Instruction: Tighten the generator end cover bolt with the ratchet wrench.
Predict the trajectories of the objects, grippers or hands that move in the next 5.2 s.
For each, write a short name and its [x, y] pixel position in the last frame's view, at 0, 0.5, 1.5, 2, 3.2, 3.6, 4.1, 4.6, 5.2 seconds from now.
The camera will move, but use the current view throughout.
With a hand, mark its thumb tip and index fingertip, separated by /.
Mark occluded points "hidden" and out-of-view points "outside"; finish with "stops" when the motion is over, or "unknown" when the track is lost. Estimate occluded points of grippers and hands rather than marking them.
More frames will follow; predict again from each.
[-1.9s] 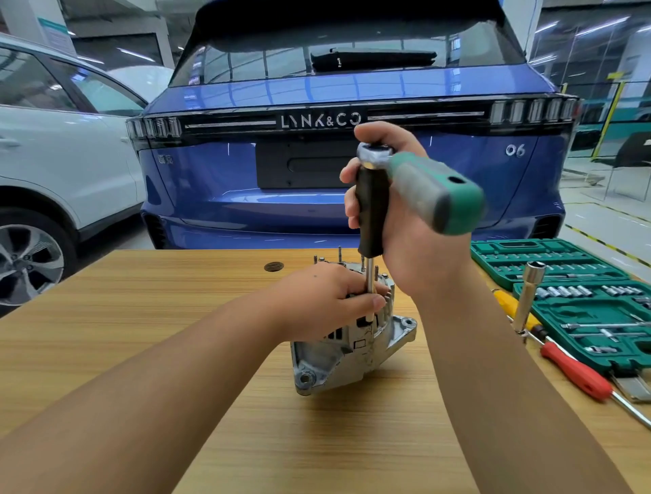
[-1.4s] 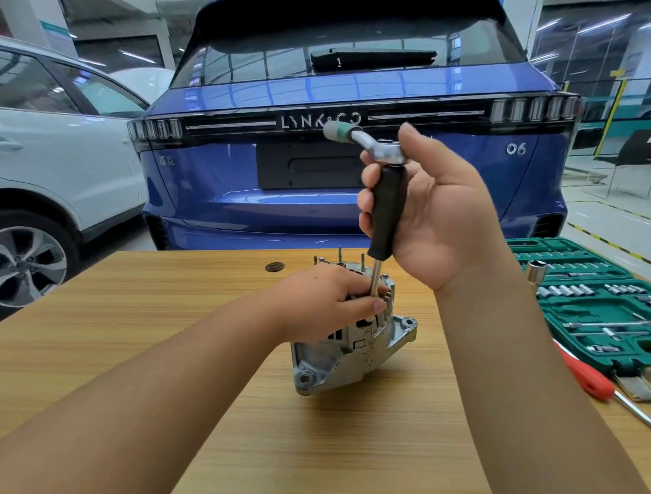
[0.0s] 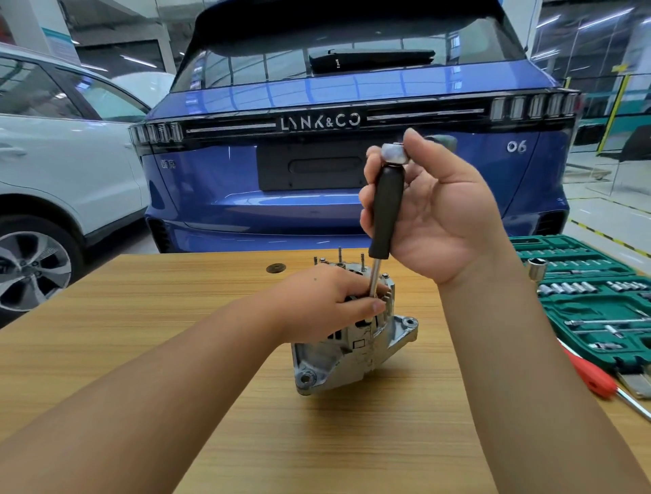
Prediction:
green-handled ratchet wrench with black socket extension: [392, 168] [380, 170] [384, 157] [391, 164] [391, 163] [368, 171] [384, 168] [390, 164] [370, 165]
left hand: [382, 302]/[388, 318] [380, 299]/[391, 299] [378, 301]/[380, 310] [380, 302]/[379, 313] [379, 296]/[386, 302] [379, 297]/[389, 302] [381, 299]/[388, 305] [381, 299]/[385, 311] [383, 299]/[393, 312]
right hand: [403, 140]/[374, 154] [371, 172]/[349, 149] [356, 167]/[360, 145] [408, 136]/[354, 139] [395, 145]/[352, 143] [375, 153]/[359, 138] [392, 150]/[384, 151] [395, 172]/[356, 141] [371, 142]/[353, 162]

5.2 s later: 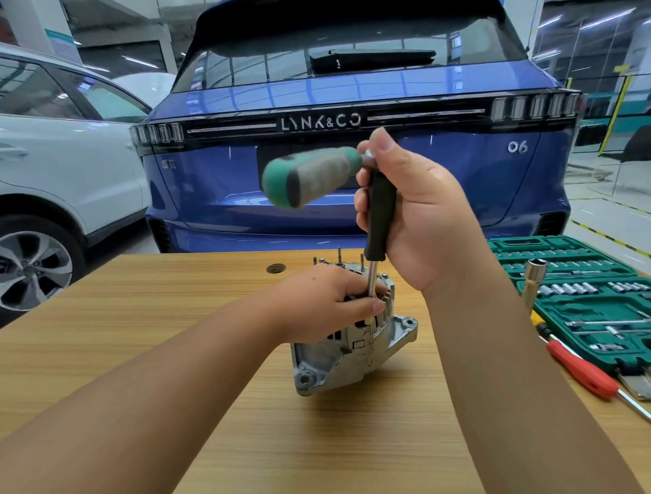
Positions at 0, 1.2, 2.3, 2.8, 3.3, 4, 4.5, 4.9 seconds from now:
green-handled ratchet wrench with black socket extension: [369, 165] [399, 161] [408, 159] [378, 168] [388, 161] [390, 158] [382, 171] [406, 158]
left hand: [383, 300]/[393, 312] [390, 298]/[386, 321] [396, 298]/[388, 316] [392, 295]/[394, 293] [392, 295]/[391, 309] [389, 297]/[402, 305] [394, 295]/[415, 314] [391, 297]/[395, 312]
right hand: [370, 141]/[352, 162] [364, 150]/[372, 144] [374, 144]/[375, 149] [355, 149]/[371, 165] [398, 162]/[379, 142] [366, 171]/[363, 148] [385, 148]/[353, 128] [363, 167]/[365, 143]

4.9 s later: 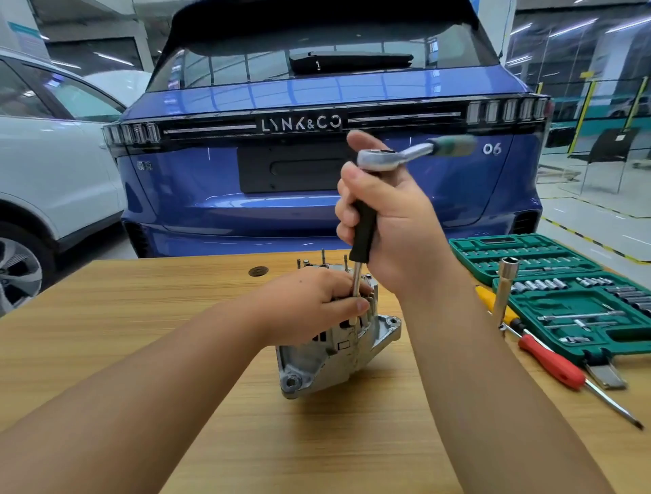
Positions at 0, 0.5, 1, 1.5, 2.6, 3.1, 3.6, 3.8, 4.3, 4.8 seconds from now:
green-handled ratchet wrench with black socket extension: [380, 162] [342, 179] [350, 176] [363, 164] [374, 162] [348, 168] [389, 163] [381, 167] [348, 176] [371, 173]
left hand: [370, 299]/[375, 313] [370, 298]/[379, 318] [372, 299]/[384, 317] [374, 301]/[366, 325] [370, 301]/[360, 322] [370, 300]/[370, 316] [373, 301]/[365, 319] [373, 300]/[370, 318] [371, 301]/[364, 322] [373, 300]/[373, 318]
right hand: [339, 170]/[341, 146] [349, 149]/[328, 139] [325, 185]/[328, 126] [332, 158]/[337, 162] [339, 161]/[342, 186] [342, 186]/[337, 124] [352, 162]/[351, 168] [334, 178]/[345, 126] [349, 155]/[336, 144] [328, 177]/[330, 133]

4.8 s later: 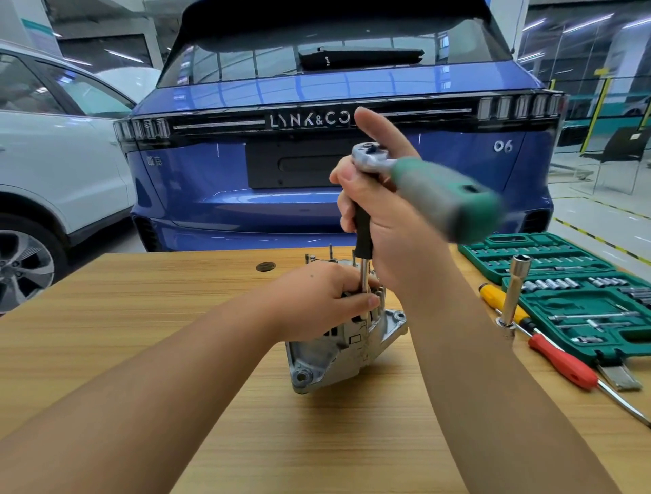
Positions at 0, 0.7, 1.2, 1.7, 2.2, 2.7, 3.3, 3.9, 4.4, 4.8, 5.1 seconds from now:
green-handled ratchet wrench with black socket extension: [382, 166] [397, 152] [386, 166] [410, 156] [379, 168] [407, 154] [382, 169] [371, 170] [365, 166] [388, 160] [387, 164]
left hand: [381, 295]/[382, 313] [379, 293]/[371, 312] [380, 294]/[375, 313] [381, 294]/[374, 312] [379, 295]/[369, 316] [381, 293]/[375, 312] [379, 295]/[373, 314] [380, 297]/[375, 313] [380, 295]/[368, 315] [380, 295]/[369, 315] [381, 293]/[383, 320]
right hand: [338, 169]/[342, 125] [355, 156]/[363, 135] [399, 133]/[349, 125] [370, 153]/[369, 147] [390, 150]/[349, 124] [368, 157]/[368, 134] [367, 139]/[345, 132] [333, 178]/[343, 124] [366, 145]/[354, 148] [340, 167]/[349, 116] [394, 142]/[356, 120]

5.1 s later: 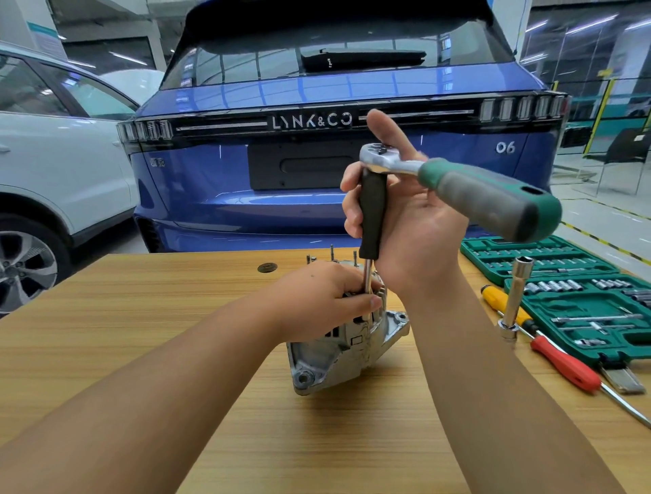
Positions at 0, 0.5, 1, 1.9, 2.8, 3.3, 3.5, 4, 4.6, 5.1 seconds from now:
green-handled ratchet wrench with black socket extension: [390, 165] [395, 153] [387, 168] [387, 166] [391, 165] [395, 155] [392, 159] [381, 168] [384, 162] [374, 170]
left hand: [383, 295]/[385, 322] [384, 296]/[383, 312] [383, 295]/[374, 314] [383, 296]/[383, 318] [385, 295]/[386, 320] [381, 296]/[376, 312] [384, 298]/[377, 315] [383, 295]/[382, 316] [382, 296]/[380, 311] [383, 298]/[376, 313]
right hand: [396, 144]/[359, 122] [354, 164]/[356, 135] [394, 145]/[350, 128] [380, 161]/[351, 125] [378, 155]/[357, 121] [358, 159]/[357, 157] [349, 170]/[356, 126] [380, 143]/[346, 135] [352, 175]/[360, 126] [378, 142]/[351, 139]

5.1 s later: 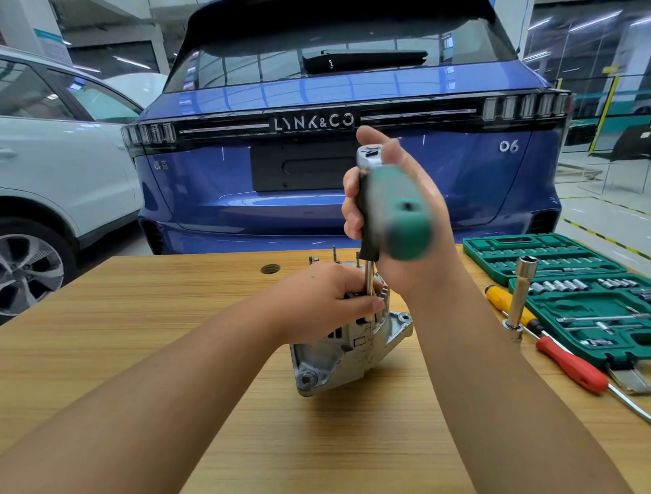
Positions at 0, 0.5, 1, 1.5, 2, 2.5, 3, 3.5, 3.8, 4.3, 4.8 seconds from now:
green-handled ratchet wrench with black socket extension: [374, 171] [388, 161] [394, 165] [419, 158] [421, 153] [420, 147] [392, 160] [391, 148] [392, 151] [379, 153] [367, 155]
silver metal generator (alternator): [347, 331] [347, 331] [347, 331] [347, 331] [339, 319] [352, 314] stops
left hand: [385, 298]/[378, 313] [384, 298]/[380, 314] [387, 291]/[374, 313] [365, 247]/[380, 291] [369, 239]/[382, 281] [352, 341]/[340, 279] [362, 334]/[337, 283] [360, 335]/[335, 290] [360, 335]/[336, 290] [364, 325]/[337, 297] [373, 307]/[374, 281]
right hand: [377, 143]/[351, 140] [346, 168]/[351, 132] [347, 162]/[353, 135] [370, 147]/[381, 120] [366, 134]/[376, 104] [369, 120]/[357, 117] [392, 146]/[374, 173] [384, 131]/[378, 157] [387, 133]/[378, 155] [373, 138]/[363, 162] [362, 135]/[326, 142]

